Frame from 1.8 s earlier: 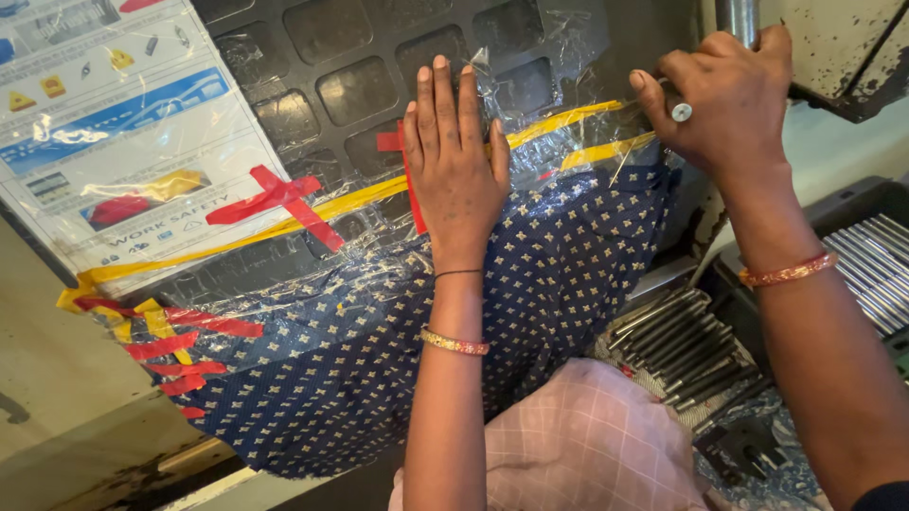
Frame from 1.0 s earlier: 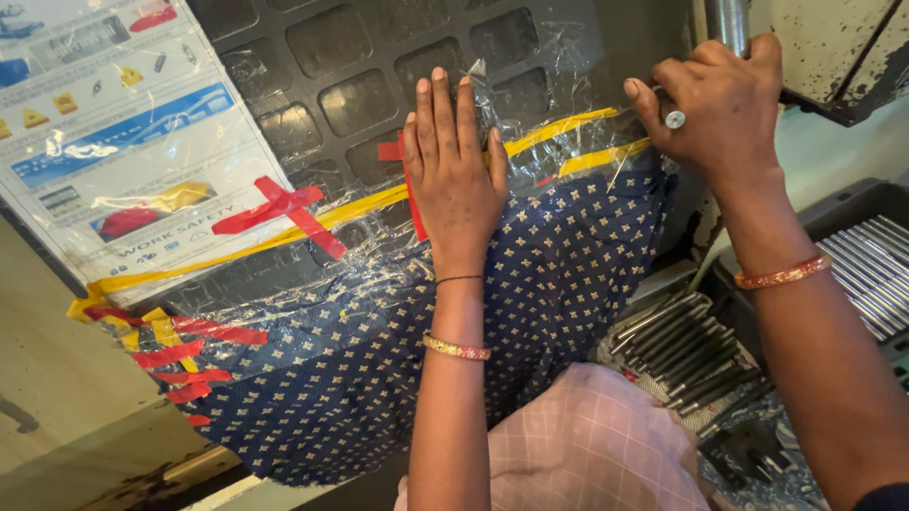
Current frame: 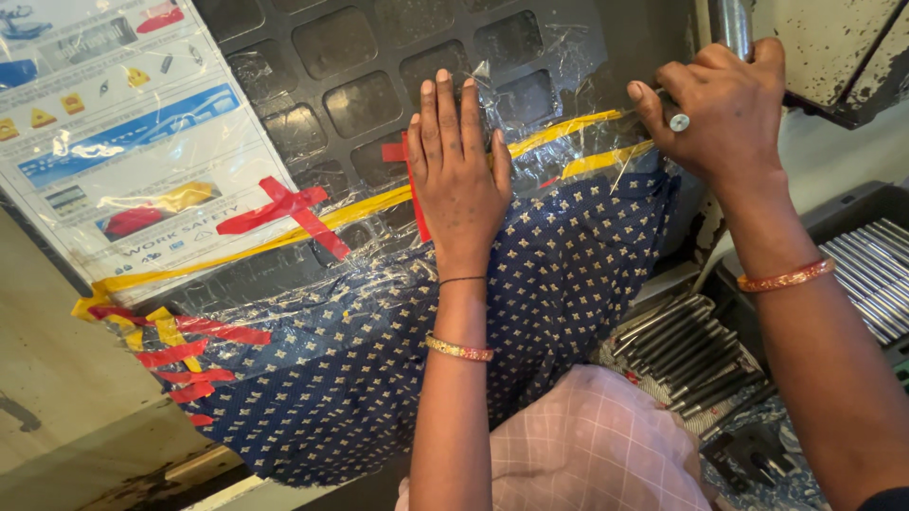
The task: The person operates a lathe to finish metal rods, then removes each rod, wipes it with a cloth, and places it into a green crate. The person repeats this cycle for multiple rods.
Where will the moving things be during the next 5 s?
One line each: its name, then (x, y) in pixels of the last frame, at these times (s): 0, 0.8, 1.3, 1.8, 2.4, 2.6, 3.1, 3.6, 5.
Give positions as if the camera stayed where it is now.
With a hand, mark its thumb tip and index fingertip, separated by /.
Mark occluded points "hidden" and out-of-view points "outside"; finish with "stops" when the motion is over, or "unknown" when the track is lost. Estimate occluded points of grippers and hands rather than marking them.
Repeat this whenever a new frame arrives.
dull steel rod: (679, 122) (680, 124) (679, 124) (678, 126) (680, 126) (678, 127) (680, 128) (679, 133) (695, 400)
right hand: (651, 95)/(672, 96) (651, 97)/(670, 95) (649, 97)/(670, 98) (651, 97)/(670, 98) (652, 99)/(669, 98) (651, 100)/(670, 99) (650, 99)/(669, 100) (647, 104)/(672, 107) (700, 415)/(688, 395)

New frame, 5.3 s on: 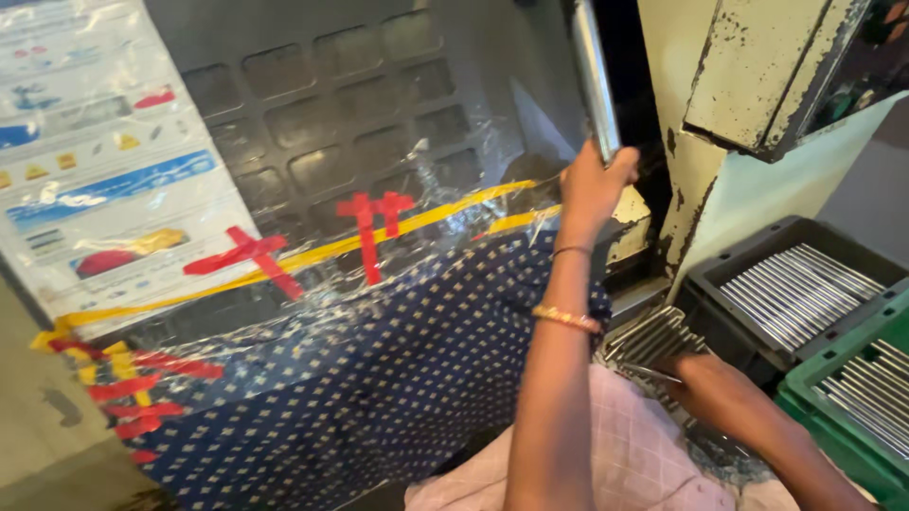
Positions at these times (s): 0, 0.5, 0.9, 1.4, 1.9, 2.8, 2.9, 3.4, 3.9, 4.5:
grey sliding lathe door with taped cloth: (362, 207) (235, 245) (89, 279) (52, 286) (13, 320) stops
dull steel rod: (668, 378) (631, 365) (542, 295) (476, 135) (459, 193) (453, 159) (450, 151) (434, 157) (429, 159) (429, 183)
shiny machined steel rod: hidden hidden (428, 178) (428, 178) (428, 178) (419, 184) (421, 178) (419, 176) (417, 178) (441, 193)
left hand: (632, 150)/(622, 155) (509, 204)/(507, 214) (429, 282)/(409, 248) (406, 279)/(381, 254) (390, 286)/(362, 264) (389, 277)/(357, 256) (387, 277)/(355, 256) (387, 273)/(353, 253) (382, 273)/(350, 248) (367, 291)/(337, 264)
right hand: (675, 390)/(656, 373) (611, 379)/(602, 365) (524, 306)/(518, 317) (446, 176)/(436, 173) (428, 201)/(425, 204) (439, 179)/(429, 176) (435, 172)/(425, 171) (422, 164)/(415, 174) (421, 166)/(414, 176) (425, 180)/(408, 192)

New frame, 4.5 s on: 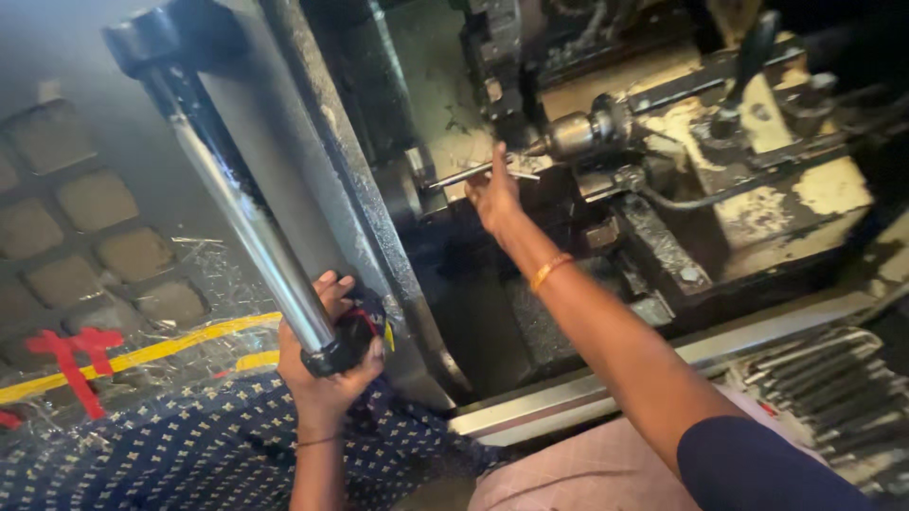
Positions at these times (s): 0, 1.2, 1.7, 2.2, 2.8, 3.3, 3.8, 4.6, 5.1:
grey sliding lathe door with taped cloth: (57, 345) (57, 345) (57, 345) (205, 274) (240, 265) (356, 236) (452, 210) (433, 220) (433, 220)
shiny machined steel rod: (511, 175) outside outside outside outside outside (854, 486) outside outside
left hand: (383, 336)/(349, 305) (333, 308)/(307, 290) (361, 314)/(338, 287) (347, 248)/(352, 251) (409, 234)/(406, 255) (715, 132)/(699, 141) (875, 90)/(838, 98) (623, 426)/(654, 436) (575, 487)/(598, 495)
right hand: (501, 150)/(481, 163) outside outside outside outside outside/(906, 351) (825, 484)/(820, 454) outside/(874, 491) outside/(838, 494)

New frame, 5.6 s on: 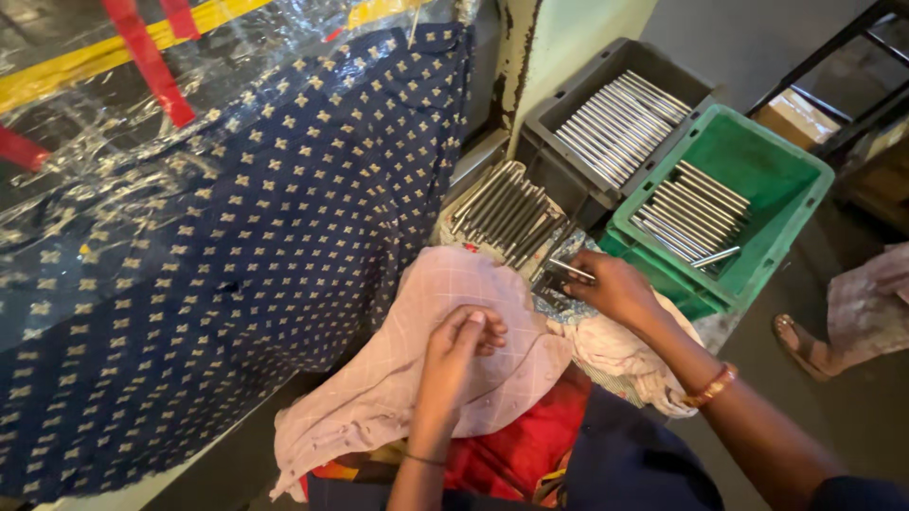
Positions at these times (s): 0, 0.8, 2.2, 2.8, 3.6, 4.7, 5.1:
shiny machined steel rod: (579, 273) (526, 306) (469, 329) (466, 327) (580, 249) (576, 263) (574, 262)
dark metal snap gauge: (554, 290) (480, 307) (467, 322) (471, 323) (453, 312) (542, 281) (532, 287)
left hand: (479, 314)/(498, 322) (453, 309)/(476, 302) (436, 294)/(464, 323) (441, 297)/(467, 324) (428, 292)/(449, 311) (540, 269)/(537, 262) (519, 278)/(522, 274)
right hand: (568, 290)/(577, 275) (541, 299)/(528, 290) (489, 342)/(485, 346) (486, 341)/(483, 352) (595, 276)/(572, 266) (577, 272)/(587, 260) (575, 270)/(585, 253)

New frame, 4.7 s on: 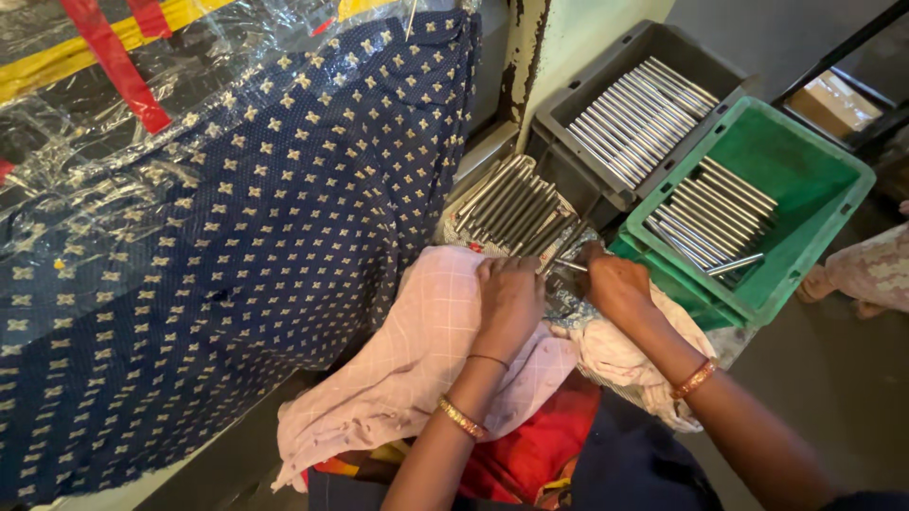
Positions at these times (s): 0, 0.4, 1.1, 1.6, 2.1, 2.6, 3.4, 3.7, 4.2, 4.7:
shiny machined steel rod: (579, 268) (578, 268) (535, 308) (497, 343) (526, 323) (490, 361) (482, 355) (478, 357) (542, 331) (652, 258)
grey notched metal gauge plate: hidden (520, 294) (501, 337) (471, 342) (455, 337) (446, 337) (457, 347) (461, 357) (498, 309) (574, 270)
left hand: (541, 277)/(538, 268) (518, 289)/(522, 284) (481, 293)/(510, 307) (451, 306)/(473, 327) (438, 303)/(457, 330) (426, 304)/(447, 331) (443, 305)/(468, 332) (450, 302)/(470, 336) (475, 274)/(503, 292) (561, 273)/(571, 250)
right hand: (581, 278)/(591, 266) (578, 277)/(590, 259) (533, 308)/(511, 303) (513, 351)/(499, 335) (531, 340)/(539, 315) (511, 386)/(496, 361) (494, 358)/(487, 372) (487, 357)/(486, 379) (512, 331)/(530, 346) (626, 251)/(635, 287)

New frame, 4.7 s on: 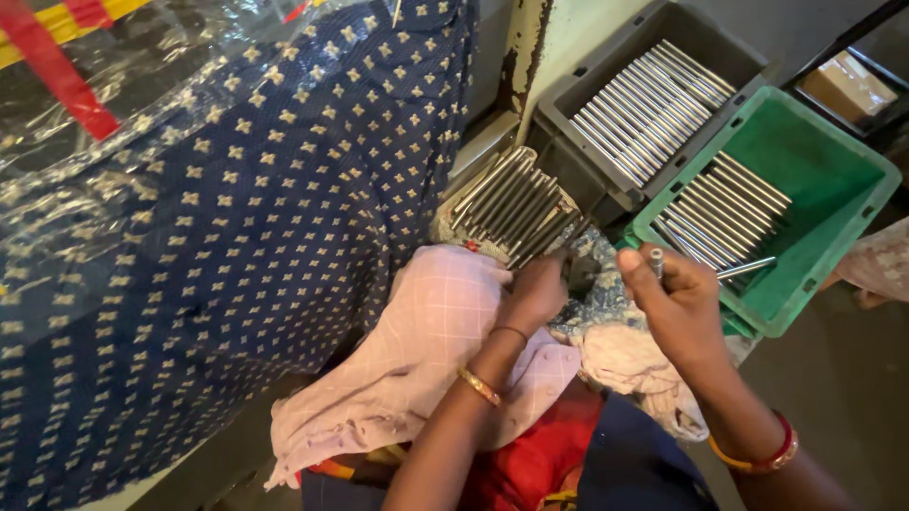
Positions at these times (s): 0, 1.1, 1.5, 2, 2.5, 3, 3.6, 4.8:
shiny machined steel rod: (656, 265) (633, 274) (625, 307) (601, 282) (489, 348) (464, 374) (460, 371) (515, 368)
dark metal snap gauge: hidden (572, 310) (561, 307) (513, 318) (452, 366) (444, 387) (449, 377) (498, 346)
left hand: (562, 273)/(573, 249) (556, 298)/(555, 281) (554, 323)/(557, 311) (499, 292)/(510, 305) (441, 323)/(463, 339) (435, 332)/(459, 350) (434, 324)/(456, 351) (489, 302)/(497, 328)
right hand: (628, 258)/(637, 295) (606, 276)/(605, 267) (625, 313)/(622, 301) (620, 298)/(609, 275) (515, 361)/(504, 361) (489, 389)/(483, 391) (468, 393)/(464, 386) (496, 383)/(511, 373)

